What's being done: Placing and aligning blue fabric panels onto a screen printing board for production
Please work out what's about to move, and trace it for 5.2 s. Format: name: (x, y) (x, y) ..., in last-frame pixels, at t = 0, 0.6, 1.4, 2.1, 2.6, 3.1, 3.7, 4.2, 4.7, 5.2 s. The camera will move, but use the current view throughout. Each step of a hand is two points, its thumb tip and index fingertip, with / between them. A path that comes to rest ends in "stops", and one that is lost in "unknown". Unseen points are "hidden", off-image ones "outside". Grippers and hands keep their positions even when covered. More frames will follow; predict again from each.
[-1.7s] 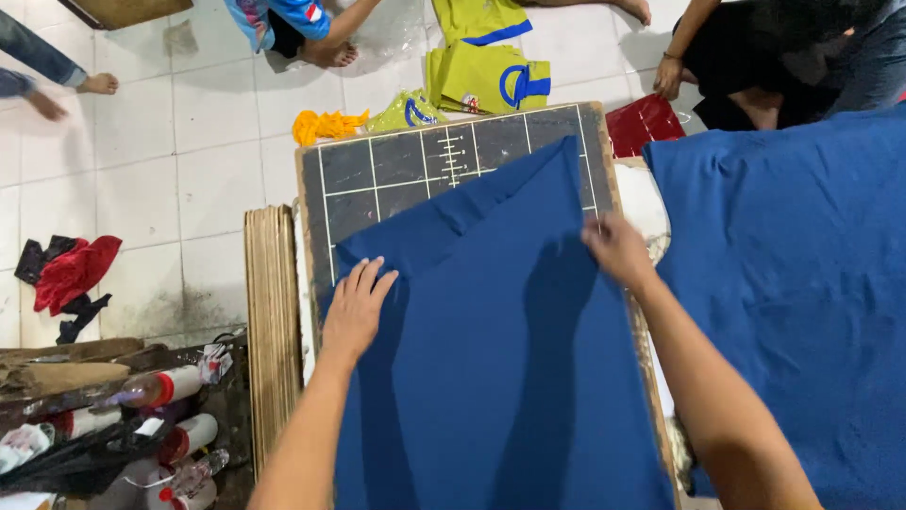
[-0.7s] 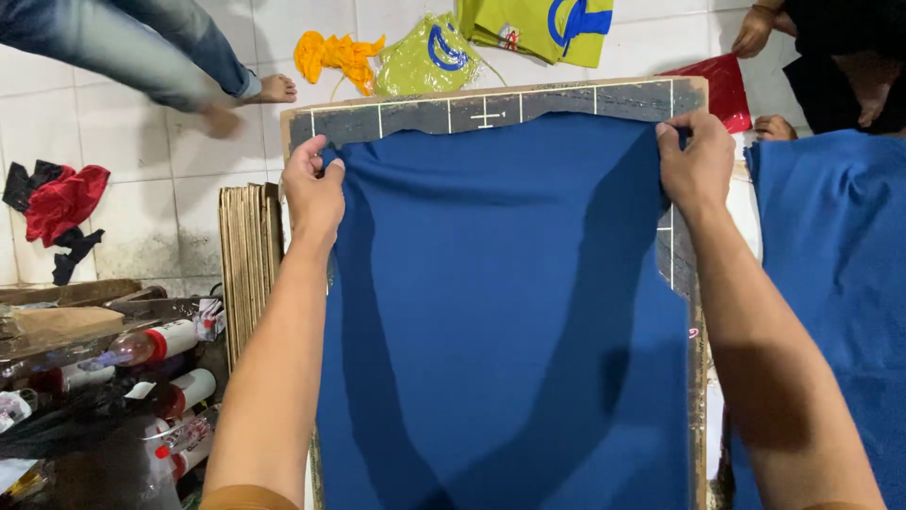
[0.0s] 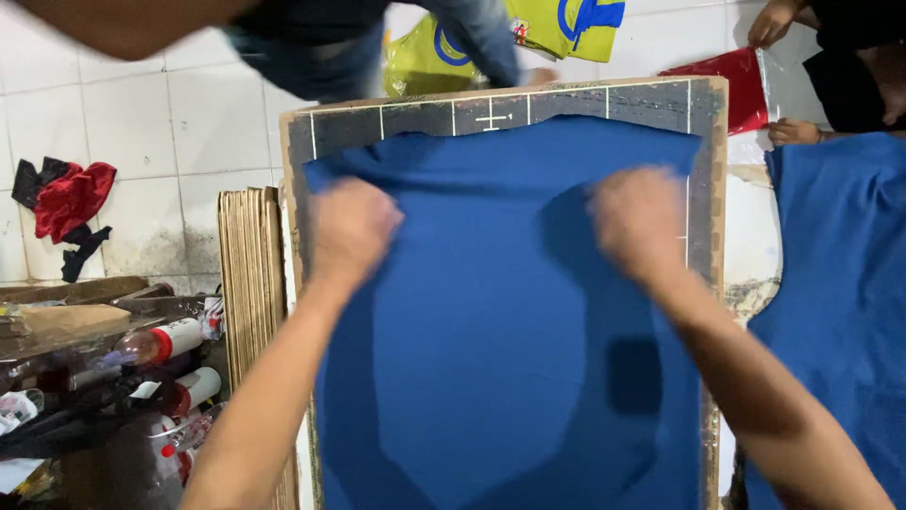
blue fabric shirt panel: (507, 340) (507, 340) (512, 365) (505, 402) (507, 410) (510, 407) (502, 414) (505, 424) stops
left hand: (388, 205)/(380, 201) (458, 315)/(443, 269) outside outside outside outside outside outside outside outside
right hand: (615, 201)/(608, 206) (613, 231)/(632, 196) outside outside outside outside outside outside outside outside

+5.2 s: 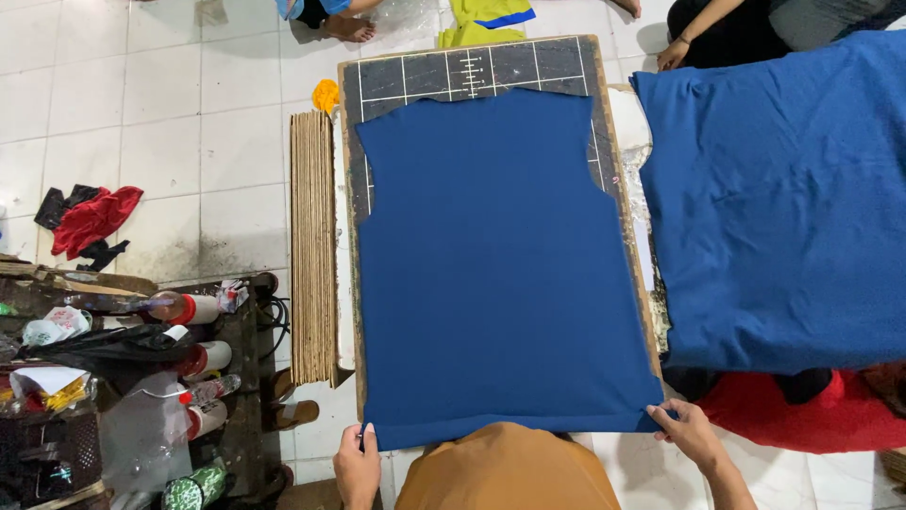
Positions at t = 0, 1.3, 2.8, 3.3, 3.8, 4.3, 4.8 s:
black gridded printing board: hidden hidden hidden hidden (258, 273) (265, 276) (272, 258)
left hand: (368, 427)/(367, 431) (405, 445)/(397, 426) (441, 282)/(422, 251) (427, 292)/(412, 258) (306, 376)/(278, 346) (282, 351)/(293, 339) (284, 368)/(284, 362)
right hand: (649, 407)/(655, 420) (621, 403)/(622, 390) (421, 125)/(404, 102) (460, 222)/(466, 189) (448, 418)/(462, 371) (453, 423)/(475, 381) (453, 446)/(466, 395)

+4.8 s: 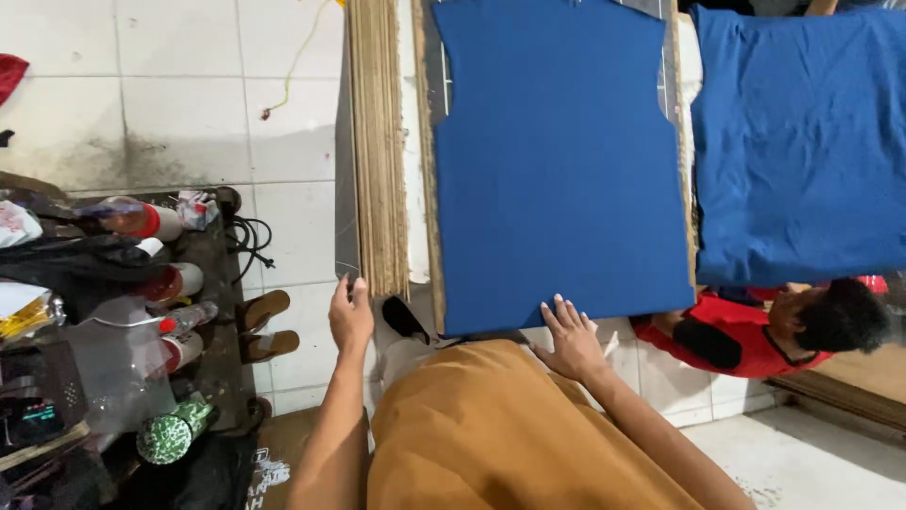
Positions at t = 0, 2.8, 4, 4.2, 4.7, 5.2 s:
black gridded printing board: (345, 156) (348, 157) (381, 237) (433, 198) (660, 143) (637, 155)
left hand: (359, 280)/(346, 276) (347, 287)/(346, 282) (343, 409)/(365, 422) (352, 397)/(376, 419) (529, 326)/(504, 320) (508, 302)/(475, 297)
right hand: (533, 351)/(542, 306) (517, 161)/(529, 124) (559, 256)/(542, 222) (677, 253)/(655, 228) (785, 250)/(776, 275) (782, 248)/(770, 274)

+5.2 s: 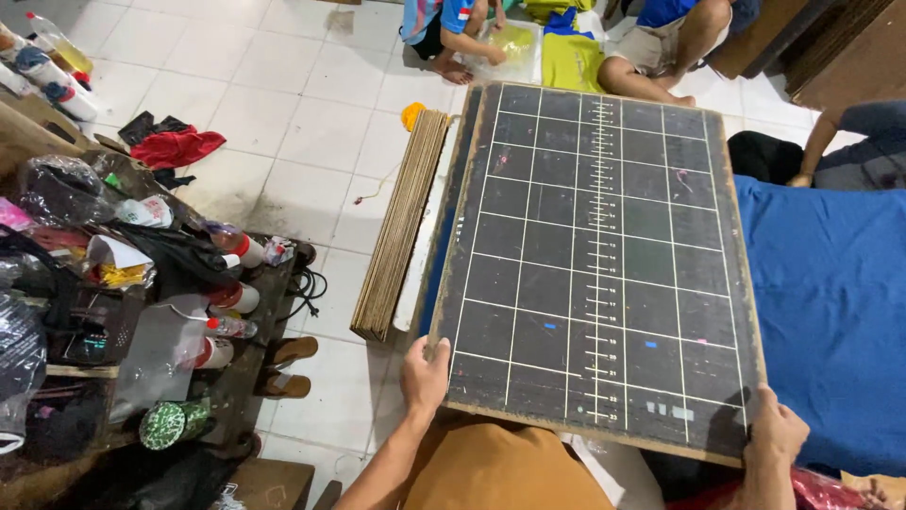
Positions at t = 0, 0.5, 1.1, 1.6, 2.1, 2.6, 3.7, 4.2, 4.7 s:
black gridded printing board: (597, 255) (579, 253) (566, 248) (552, 248) (541, 241) (532, 240) stops
blue fabric shirt panel: (835, 319) (835, 319) (835, 319) (835, 319) (835, 319) (842, 340) (849, 337) outside (695, 281)
left hand: (444, 340)/(426, 337) (429, 333)/(414, 328) (429, 342)/(405, 327) (439, 385)/(402, 339) (430, 390)/(400, 342) (438, 344)/(409, 321) (636, 401)/(619, 372) (647, 382)/(626, 357) (635, 385)/(615, 355)
right hand: (763, 386)/(753, 415) (725, 370)/(722, 390) (679, 383)/(682, 395) (649, 446)/(673, 389) (637, 437)/(668, 390) (710, 426)/(712, 426) (780, 442)/(778, 436) outside (651, 381)/(633, 357)

